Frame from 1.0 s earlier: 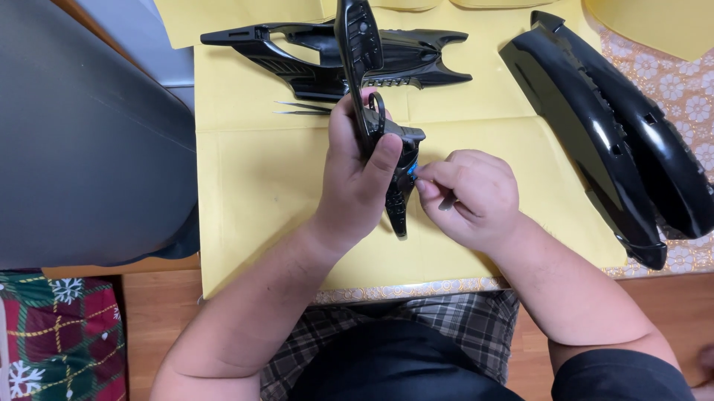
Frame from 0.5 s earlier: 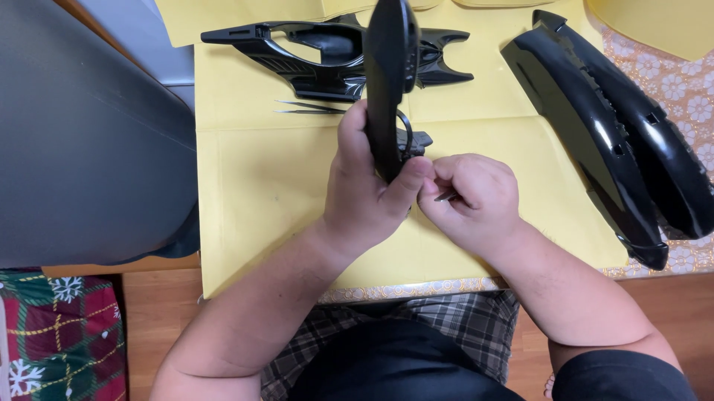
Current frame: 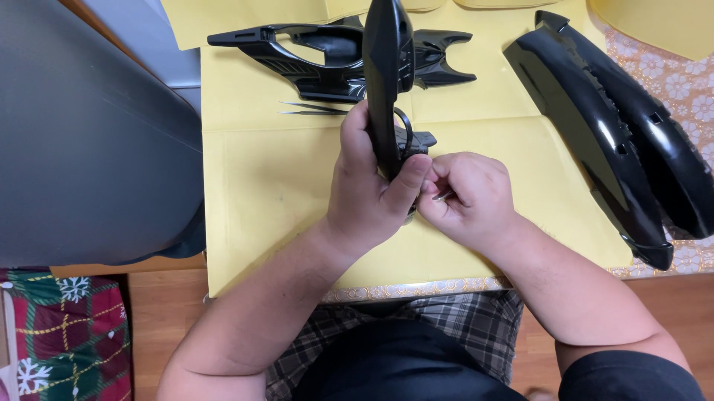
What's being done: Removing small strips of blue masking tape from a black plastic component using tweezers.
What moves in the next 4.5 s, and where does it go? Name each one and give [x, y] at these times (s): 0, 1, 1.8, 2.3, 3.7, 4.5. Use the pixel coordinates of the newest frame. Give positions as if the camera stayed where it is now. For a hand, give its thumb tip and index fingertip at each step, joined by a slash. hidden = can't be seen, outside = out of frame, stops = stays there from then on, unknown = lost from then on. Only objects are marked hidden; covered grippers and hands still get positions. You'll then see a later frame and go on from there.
black plastic component with blue masking tape: [389, 128] [372, 102] [370, 106] [374, 107] [381, 116] [390, 125]
silver metal tweezers: [444, 195] [476, 161] [469, 170] [474, 167] [441, 192] [446, 188]
left hand: [422, 161]/[378, 102] [378, 111]/[376, 90] [384, 112]/[384, 99] [386, 113]/[388, 98] [408, 131]/[391, 115] [416, 140]/[395, 119]
right hand: [430, 180]/[434, 187] [481, 165]/[478, 156] [465, 173]/[460, 170] [470, 168]/[464, 170] [426, 177]/[425, 185] [435, 181]/[431, 189]

